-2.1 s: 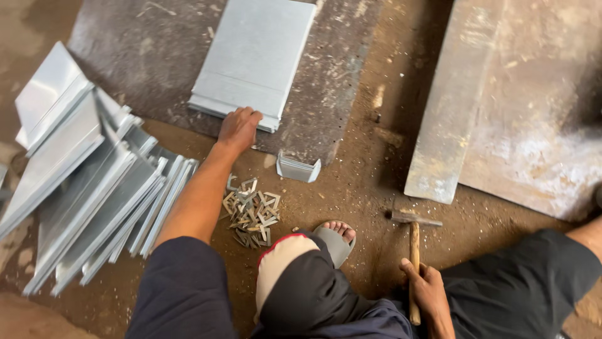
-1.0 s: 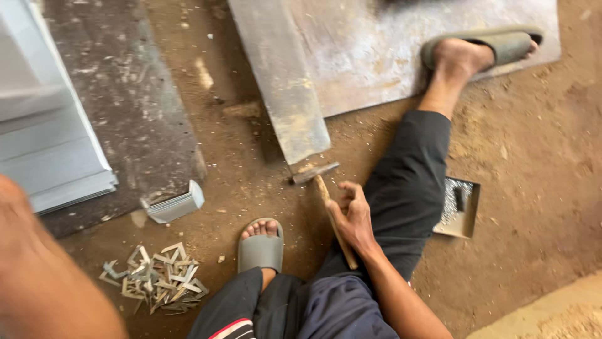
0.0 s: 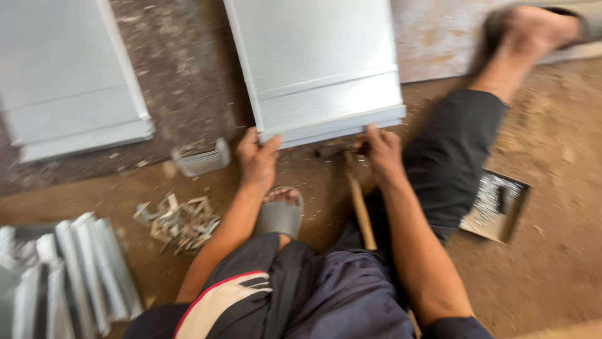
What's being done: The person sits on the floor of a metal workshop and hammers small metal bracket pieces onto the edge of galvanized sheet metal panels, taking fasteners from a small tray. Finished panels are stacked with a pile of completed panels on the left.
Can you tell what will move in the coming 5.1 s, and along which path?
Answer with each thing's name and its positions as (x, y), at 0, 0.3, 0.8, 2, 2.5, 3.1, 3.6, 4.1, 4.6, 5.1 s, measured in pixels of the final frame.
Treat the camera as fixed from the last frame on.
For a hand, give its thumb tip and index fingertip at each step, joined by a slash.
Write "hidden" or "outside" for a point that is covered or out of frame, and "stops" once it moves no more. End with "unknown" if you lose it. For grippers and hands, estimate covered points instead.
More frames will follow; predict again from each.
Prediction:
wooden-handled hammer: (356, 188) (356, 188) (356, 188) (356, 188) (356, 188) (356, 188) (356, 188) (356, 188) (364, 186) (407, 163)
galvanized sheet metal panel: (318, 61) (328, 54) (328, 54) (328, 54) (328, 54) (328, 54) (328, 54) (337, 60) (325, 62) (325, 56)
folded sheet metal bracket: hidden hidden (211, 160) (345, 104) (347, 106) (342, 106) (358, 101) (368, 87) (358, 106) (360, 105)
left hand: (279, 138)/(275, 131) (246, 145)/(233, 134) (212, 171)/(201, 160) (340, 104)/(341, 100) (340, 104)/(342, 100) (376, 174)/(382, 159) (344, 125)/(357, 91) (343, 125)/(360, 70) (334, 131)/(355, 93) (354, 138)/(353, 97)
right hand: (370, 124)/(361, 137) (369, 140)/(362, 144) (361, 165)/(357, 170) (468, 215)/(467, 215) (488, 211)/(481, 218) (402, 163)/(402, 158) (366, 162)/(366, 161) (366, 129)/(368, 125) (356, 197)/(369, 193) (406, 187)/(400, 203)

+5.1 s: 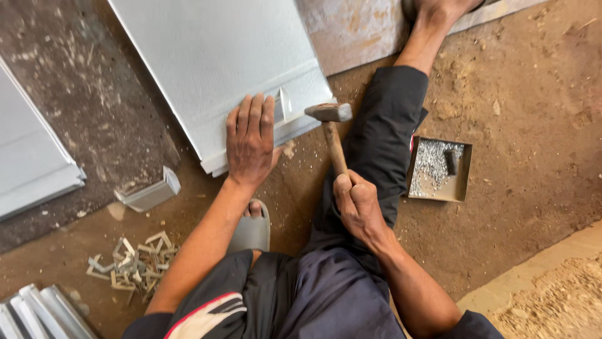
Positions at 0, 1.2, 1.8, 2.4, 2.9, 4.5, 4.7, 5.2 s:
wooden-handled hammer: (337, 153) (337, 146) (312, 136) (311, 134) (321, 128) (307, 181) stops
galvanized sheet metal panel: (224, 66) (224, 66) (224, 66) (224, 66) (224, 66) (224, 66) (224, 66) (204, 52)
folded sheet metal bracket: (276, 106) (275, 106) (276, 105) (274, 105) (266, 110) (255, 97) (258, 104) (260, 102)
left hand: (284, 138)/(269, 99) (293, 136)/(270, 97) (293, 134)/(270, 97) (292, 135)/(271, 97) (271, 104)/(271, 102) (282, 136)/(259, 90) (254, 125)/(258, 94) (252, 136)/(252, 88)
right hand: (340, 177)/(340, 193) (338, 175)/(329, 189) (322, 172)/(322, 186) (323, 161)/(325, 180) (327, 134)/(324, 161) unknown

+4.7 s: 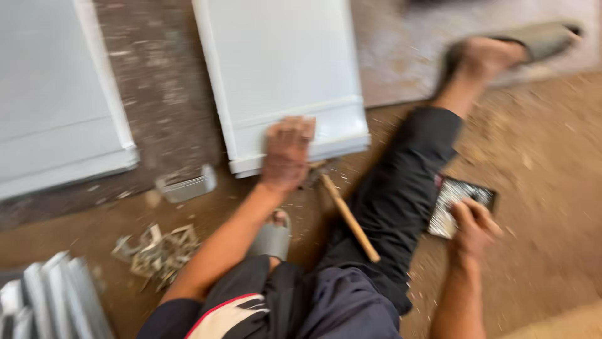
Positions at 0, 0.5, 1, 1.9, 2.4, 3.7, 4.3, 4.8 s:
wooden-handled hammer: (341, 207) (341, 207) (337, 199) (355, 160) (355, 153) (370, 162) (359, 210) (359, 210)
galvanized sheet metal panel: (282, 71) (279, 78) (279, 89) stops
folded sheet metal bracket: (309, 129) (312, 129) (315, 135) stops
left hand: (299, 148)/(311, 120) (298, 157)/(310, 114) (300, 159)/(313, 118) (301, 154)/(313, 127) (307, 151)/(314, 128) (308, 148)/(315, 125) (304, 161)/(316, 128) (316, 161)/(321, 129)
right hand: (454, 206)/(457, 202) (330, 166)/(331, 163) (333, 205)/(345, 187) (355, 180)/(358, 198) (359, 181)/(355, 203) (366, 186)/(361, 203) (420, 199)/(430, 190) (461, 209)/(461, 214)

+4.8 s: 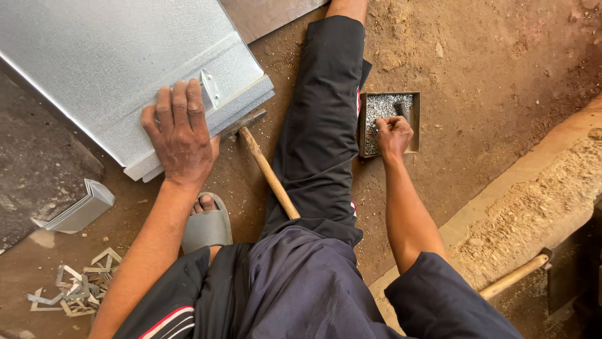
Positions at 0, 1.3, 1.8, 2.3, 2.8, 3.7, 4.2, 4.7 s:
wooden-handled hammer: (262, 165) (262, 165) (262, 165) (262, 165) (257, 170) (244, 148) (244, 137) (219, 131)
galvanized sheet metal panel: (127, 61) (145, 32) (149, 43) (146, 33) (155, 37) stops
folded sheet metal bracket: (205, 92) (204, 70) (206, 77) (210, 76) (219, 71) (230, 64) (225, 66) (225, 66)
left hand: (211, 124)/(191, 87) (197, 131)/(178, 110) (202, 131)/(184, 111) (209, 138)/(189, 116) (202, 61)/(201, 63) (210, 66)/(211, 62) (208, 74)/(209, 69) (208, 73)/(209, 65)
right hand: (383, 119)/(384, 124) (226, 123)/(225, 118) (238, 119)/(241, 96) (244, 110)/(241, 95) (274, 183)/(278, 184) (268, 151)/(275, 161) (273, 156)/(272, 171) (259, 156)/(267, 166)

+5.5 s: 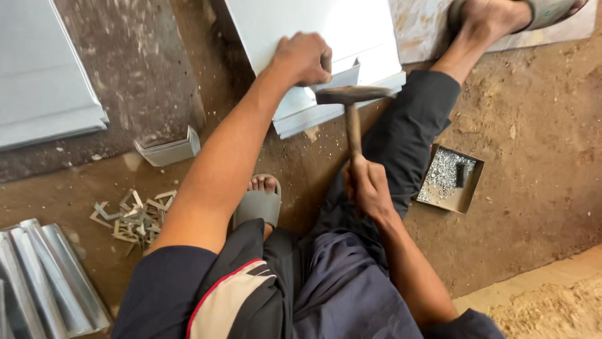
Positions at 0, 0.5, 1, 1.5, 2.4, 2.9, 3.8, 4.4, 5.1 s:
wooden-handled hammer: (354, 130) (330, 175) (330, 175) (330, 175) (329, 180) (356, 158) (335, 121) (332, 117) (332, 117)
galvanized sheet metal panel: (315, 42) (315, 42) (315, 42) (309, 34) (322, 36) (312, 39) (313, 40) (315, 30) (312, 23)
left hand: (321, 78)/(326, 73) (325, 76)/(322, 64) (308, 89)/(309, 75) (297, 128)/(305, 106) (313, 124)/(319, 104) (307, 135)/(313, 113) (306, 135)/(313, 112) (307, 129)/(311, 110) (305, 127)/(310, 109)
right hand: (358, 159)/(349, 179) (374, 173)/(382, 164) (439, 180)/(440, 180) (436, 158)/(436, 157) (320, 161)/(330, 146) (359, 188)/(355, 198) (342, 150)/(347, 171) (342, 152)/(346, 167) (337, 146)/(341, 166)

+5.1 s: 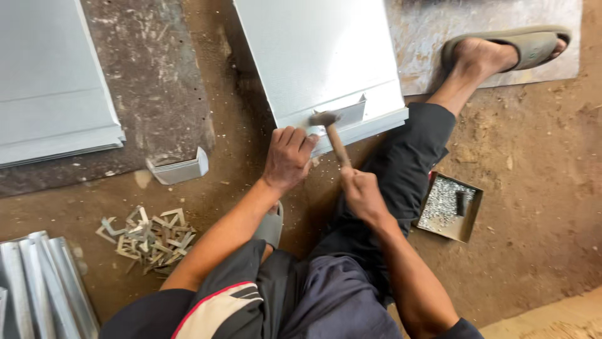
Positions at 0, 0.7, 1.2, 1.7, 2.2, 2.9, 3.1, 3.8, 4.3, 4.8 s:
wooden-handled hammer: (337, 144) (332, 199) (334, 198) (329, 187) (329, 185) (334, 193) (335, 195) (339, 201) (339, 207) (339, 207)
galvanized sheet metal panel: (320, 61) (320, 44) (331, 43) outside outside outside outside hidden hidden hidden
galvanized sheet metal panel: (49, 75) (49, 75) (49, 75) (49, 75) (49, 75) (49, 75) outside (30, 9) (299, 75) (299, 80)
folded sheet metal bracket: (344, 113) (344, 114) (346, 93) hidden hidden hidden hidden hidden hidden hidden
left hand: (310, 153)/(316, 136) (337, 135)/(339, 109) (328, 136)/(351, 105) outside outside (79, 151)/(75, 136) (82, 141)/(69, 137) (7, 53)/(3, 42) (256, 143)/(252, 131) (217, 153)/(204, 139)
right hand: (340, 171)/(344, 191) (319, 202)/(328, 205) (320, 196)/(327, 203) (324, 190)/(325, 196) (326, 190)/(327, 193) (328, 196)/(329, 197) (330, 199)/(334, 200) (335, 188)/(344, 173) (352, 155)/(343, 159) (353, 162)/(354, 159)

